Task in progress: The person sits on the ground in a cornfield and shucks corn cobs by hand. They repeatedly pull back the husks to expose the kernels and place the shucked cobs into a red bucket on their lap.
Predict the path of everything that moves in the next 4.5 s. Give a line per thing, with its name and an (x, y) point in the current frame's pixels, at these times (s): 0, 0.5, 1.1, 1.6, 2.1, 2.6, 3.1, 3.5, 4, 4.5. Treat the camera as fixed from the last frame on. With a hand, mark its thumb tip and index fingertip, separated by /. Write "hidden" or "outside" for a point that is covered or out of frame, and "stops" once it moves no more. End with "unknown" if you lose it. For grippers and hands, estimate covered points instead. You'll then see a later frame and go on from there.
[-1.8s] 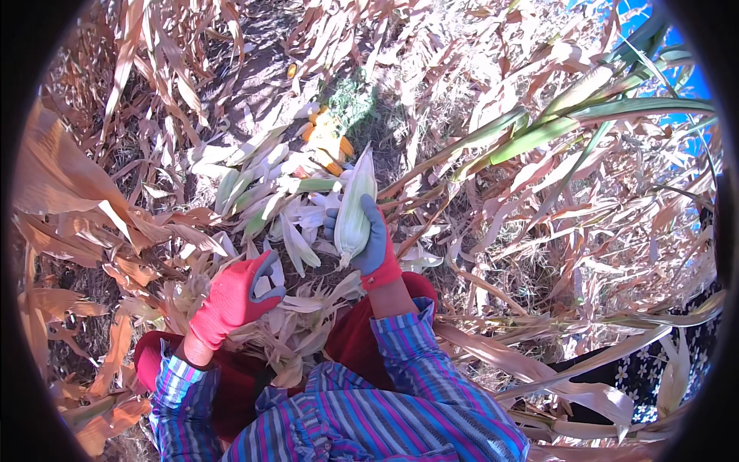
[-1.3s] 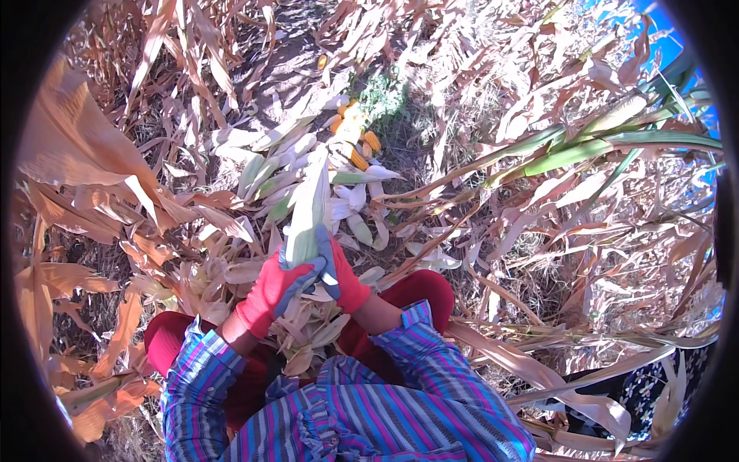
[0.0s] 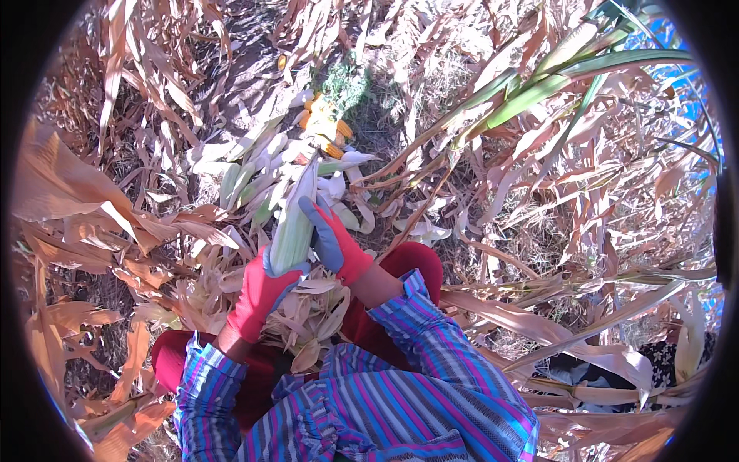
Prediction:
ear of corn: (294, 223) (313, 221) (329, 239) (271, 188) (248, 198) (243, 204) (190, 195) (237, 209) (259, 212) (239, 238)
outer corn husk leaves: hidden hidden (344, 202) (318, 186) (301, 237) (294, 276) (252, 264) (283, 311) (300, 327) (300, 331)
left hand: (296, 270)/(283, 243) (312, 277)/(294, 244) (307, 272)/(282, 222) (302, 218)/(252, 169) (238, 198)/(243, 182) (243, 197)/(244, 187) (202, 192)/(181, 178) (249, 227)/(225, 196) (256, 221)/(249, 190) (221, 216)/(243, 197)
right hand: (313, 198)/(297, 189) (340, 187)/(321, 192) (348, 198)/(326, 190) (325, 189)/(304, 178) (313, 211)/(294, 218) (301, 252)/(285, 258) (266, 284)/(275, 280) (259, 283)/(247, 261) (271, 287)/(261, 276) (272, 302)/(256, 283)

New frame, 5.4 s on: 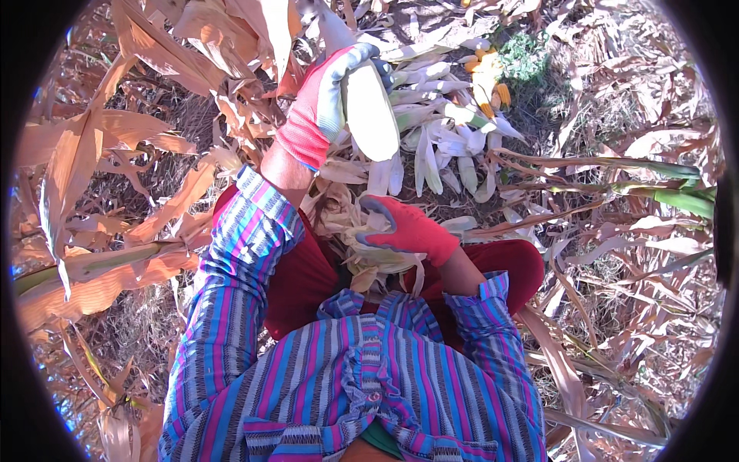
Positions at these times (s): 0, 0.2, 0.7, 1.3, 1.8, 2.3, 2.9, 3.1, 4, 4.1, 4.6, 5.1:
ear of corn: (365, 102) (378, 124) (431, 148) (442, 161) (438, 149) (441, 154) (383, 123) (392, 118) (386, 145) (387, 148) (404, 157) (407, 150)
left hand: (352, 50)/(377, 53) (384, 71)/(404, 77) (428, 183)/(438, 155) (421, 183)/(414, 143) (412, 167)/(413, 115) (442, 170)/(448, 148) (376, 90)/(384, 81) (377, 93)/(387, 91) (363, 96)/(374, 100) (367, 101)/(378, 104) (398, 98)/(384, 104) (386, 86)/(403, 110)
right hand: (367, 237)/(369, 198) (439, 166)/(434, 150) (430, 203)/(410, 175) (470, 153)/(466, 144) (485, 150)/(475, 143) (502, 156)/(496, 150) (390, 185)/(373, 201) (442, 158)/(425, 146) (365, 200)/(389, 166) (368, 203)/(391, 169) (397, 218)/(401, 177) (422, 198)/(429, 148)

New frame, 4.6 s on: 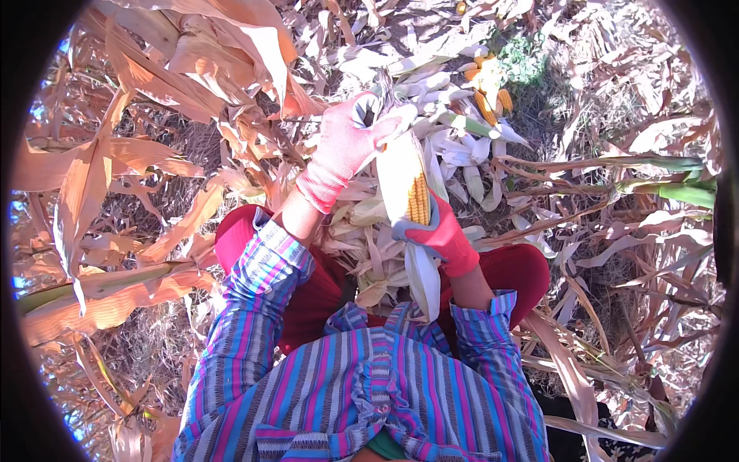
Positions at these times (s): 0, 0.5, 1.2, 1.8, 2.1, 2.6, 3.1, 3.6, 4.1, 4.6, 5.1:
ear of corn: (403, 173) (405, 166) (440, 154) (533, 145) (485, 147) (399, 205) (414, 215) (403, 232) (378, 163) (400, 175) (399, 170)
pale inner corn husk: hidden hidden hidden (440, 136) (418, 200) (455, 98) (422, 116) (420, 133) (352, 64) (375, 78) (355, 78)
left hand: (393, 115)/(381, 121) (379, 104)/(398, 127) (409, 139)/(416, 120) (363, 108)/(370, 112) (419, 152)/(421, 146) (398, 144)/(416, 144) (432, 164)/(443, 174) (437, 211)/(449, 195) (366, 98)/(396, 101) (382, 118)/(405, 118) (377, 105)/(388, 101)
right hand: (400, 233)/(403, 192) (424, 212)/(429, 162) (444, 154)/(448, 137) (560, 133)/(548, 132) (490, 136)/(497, 126) (411, 228)/(393, 187) (449, 147)/(448, 136) (478, 149)/(471, 152) (401, 232)/(400, 214) (406, 205)/(382, 188) (408, 205)/(420, 164)

